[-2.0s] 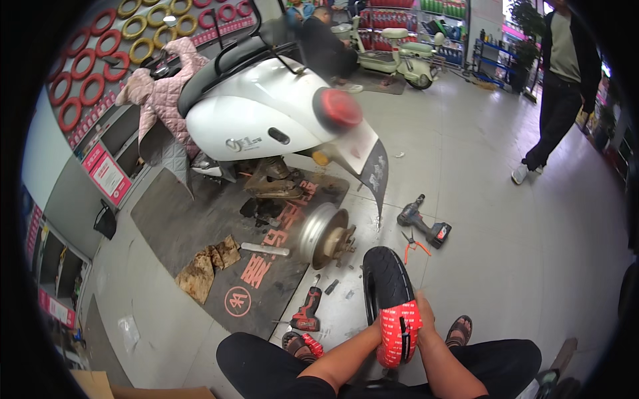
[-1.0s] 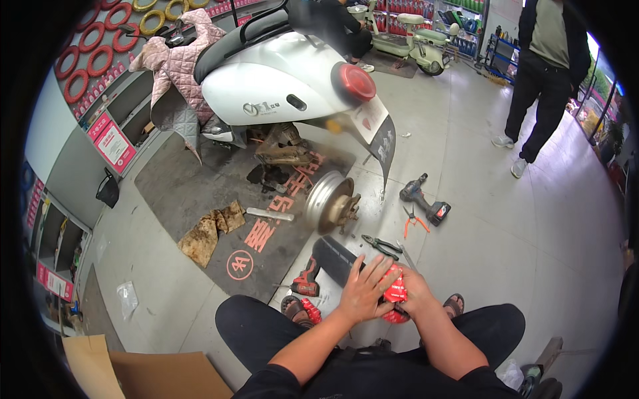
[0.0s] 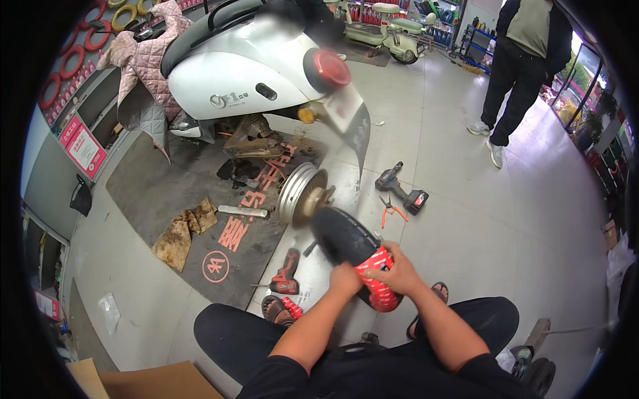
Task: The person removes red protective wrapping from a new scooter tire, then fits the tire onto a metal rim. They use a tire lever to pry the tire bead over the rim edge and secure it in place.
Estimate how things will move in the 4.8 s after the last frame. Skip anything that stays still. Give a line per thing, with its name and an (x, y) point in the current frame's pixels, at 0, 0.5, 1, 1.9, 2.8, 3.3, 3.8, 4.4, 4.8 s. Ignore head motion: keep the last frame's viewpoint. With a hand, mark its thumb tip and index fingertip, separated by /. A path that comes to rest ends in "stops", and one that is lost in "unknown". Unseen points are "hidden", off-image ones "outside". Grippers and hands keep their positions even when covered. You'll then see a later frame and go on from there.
black scooter tire: (353, 255) (349, 260) (357, 253) (389, 266) (380, 255) (351, 258) (354, 256) (362, 256) (362, 259)
long red tire wrapping: (379, 279) (367, 285) (375, 266) (394, 297) (372, 274) (356, 275) (366, 255) (350, 270) (355, 274)
left hand: (370, 271)/(363, 265) (364, 251)/(376, 251) (361, 266)/(341, 243) (379, 294)/(382, 291) (294, 274)/(290, 276) (364, 268)/(364, 258) (326, 250)/(318, 239) (343, 244)/(335, 235) (341, 250)/(334, 244)
right hand: (369, 270)/(382, 245) (378, 253)/(373, 254) (389, 236)/(376, 230) (416, 241)/(426, 237) (387, 232)/(379, 238) (364, 247)/(348, 255) (387, 225)/(388, 215) (358, 245)/(368, 218) (369, 247)/(360, 251)

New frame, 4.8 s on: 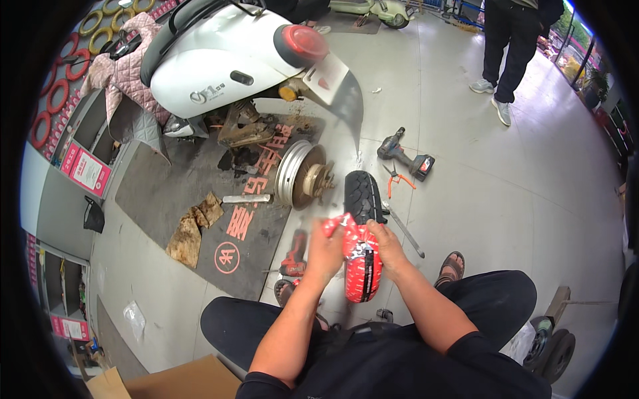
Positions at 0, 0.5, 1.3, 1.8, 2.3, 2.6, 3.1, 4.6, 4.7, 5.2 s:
black scooter tire: (363, 234) (347, 242) (350, 230) (361, 226) (380, 238) (360, 246) (344, 251) (373, 242) (376, 242) (382, 235)
long red tire wrapping: (356, 251) (368, 268) (340, 246) (352, 239) (377, 257) (361, 263) (344, 258) (371, 244) (374, 243) (368, 235)
left hand: (339, 228)/(332, 222) (354, 238)/(358, 232) (348, 252)/(345, 240) (345, 231)/(337, 212) (335, 258)/(328, 247) (375, 254)/(376, 248) (347, 243)/(351, 241) (367, 238)/(363, 219) (379, 238)/(362, 218) (355, 223)/(346, 212)
right hand: (368, 222)/(362, 226) (371, 227)/(368, 231) (354, 225)/(349, 221) (365, 234)/(368, 225) (388, 226)/(376, 231) (374, 238)/(382, 241) (397, 222)/(393, 221) (370, 216)/(378, 215) (368, 216)/(379, 213) (364, 247)/(393, 206)

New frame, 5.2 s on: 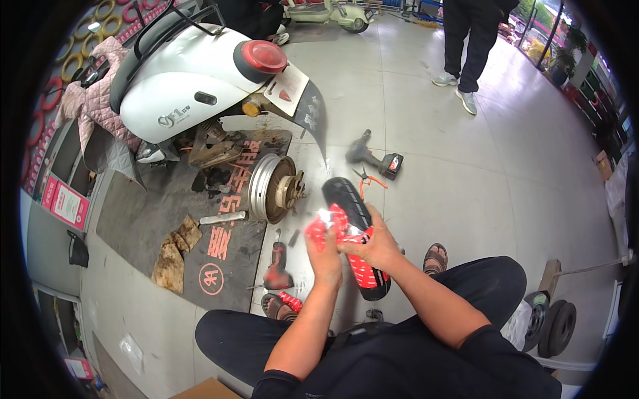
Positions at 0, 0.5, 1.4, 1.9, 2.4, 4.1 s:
black scooter tire: (356, 237) (365, 236) (368, 240) (373, 243) (352, 237) (349, 234)
long red tire wrapping: (342, 239) (367, 247) (364, 274) (371, 272) (371, 254) (351, 218)
left hand: (328, 229)/(319, 220) (343, 235)/(341, 226) (363, 247)/(363, 244) (381, 237)/(382, 235) (332, 227)/(345, 233) (354, 224)/(342, 213)
right hand: (340, 251)/(363, 208) (359, 240)/(383, 205) (384, 205)/(376, 212) (391, 217)/(371, 222) (413, 224)/(424, 228) (373, 230)/(382, 198)

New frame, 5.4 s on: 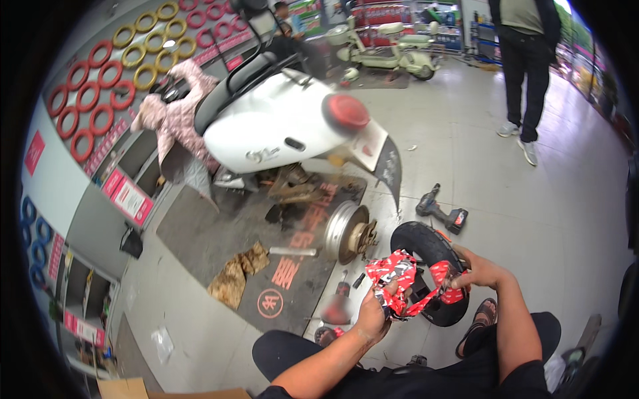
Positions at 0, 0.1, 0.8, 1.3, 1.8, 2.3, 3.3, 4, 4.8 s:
black scooter tire: (429, 272) (430, 276) (424, 278) (419, 279) (424, 274) (422, 297) (430, 321) (391, 268) (383, 278)
long red tire wrapping: (401, 284) (420, 286) (435, 296) (435, 300) (461, 266) (447, 261) hidden (546, 346) (541, 385)
left hand: (392, 282)/(403, 278) (408, 287)/(418, 281) (418, 281)/(416, 272) (436, 281)/(441, 282) (414, 275)/(428, 274) (438, 311)/(413, 276) (415, 365)/(431, 336) (368, 247)/(359, 240) (360, 279)/(346, 268)
right hand: (447, 284)/(453, 243) (429, 276)/(447, 240) (439, 244)/(433, 251) (439, 266)/(435, 267) (468, 236)/(461, 239) (422, 186)/(415, 187) unknown

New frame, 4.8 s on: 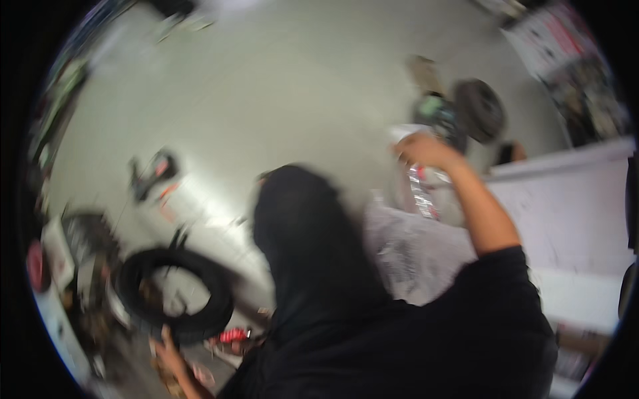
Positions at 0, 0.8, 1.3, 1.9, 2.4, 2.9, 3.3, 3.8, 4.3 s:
black scooter tire: (174, 293) (161, 294) (179, 303) (165, 279) (185, 252) (163, 276) (175, 271) (188, 257) (190, 251)
long red tire wrapping: (421, 188) (397, 246) (309, 392) hidden hidden hidden hidden hidden hidden
small red wrapping scrap: (234, 335) (235, 333) (60, 291) hidden hidden hidden hidden hidden hidden
left hand: (163, 326)/(156, 324) (249, 322)/(249, 318) (75, 283)/(62, 235) (207, 288)/(202, 280) (228, 246)/(213, 236) (230, 289)/(216, 282) (185, 259)/(179, 256) (195, 243)/(191, 242) (186, 227)/(184, 226)
right hand: (397, 151)/(407, 159) (172, 313)/(146, 262) (167, 310)/(142, 258) (171, 288)/(154, 243) (173, 299)/(150, 258) (167, 283)/(149, 236) (164, 302)/(132, 268) (169, 273)/(145, 229) (151, 261)/(141, 220)

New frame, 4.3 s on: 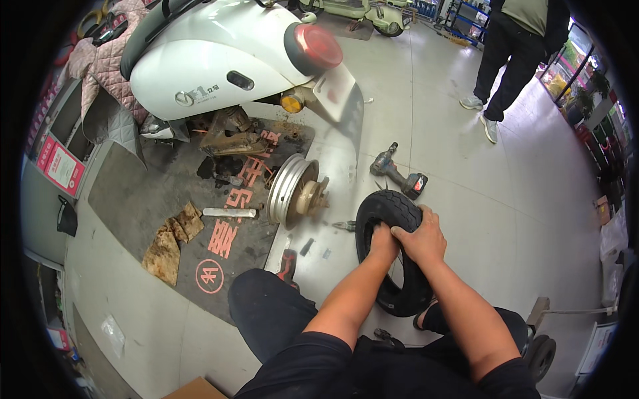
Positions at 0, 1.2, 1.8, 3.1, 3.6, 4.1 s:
black scooter tire: (395, 252) (394, 261) (395, 263) (302, 271) (292, 221) (321, 205)
left hand: (394, 234)/(390, 230) (416, 276)/(425, 284) (423, 271)/(432, 275) (180, 280)/(188, 256) (150, 249)/(188, 231) (196, 193)/(228, 197)
right hand: (399, 230)/(426, 208) (403, 263)/(423, 232) (408, 267)/(428, 236) (415, 290)/(423, 219) (424, 240)/(399, 168) (430, 167)/(405, 176)

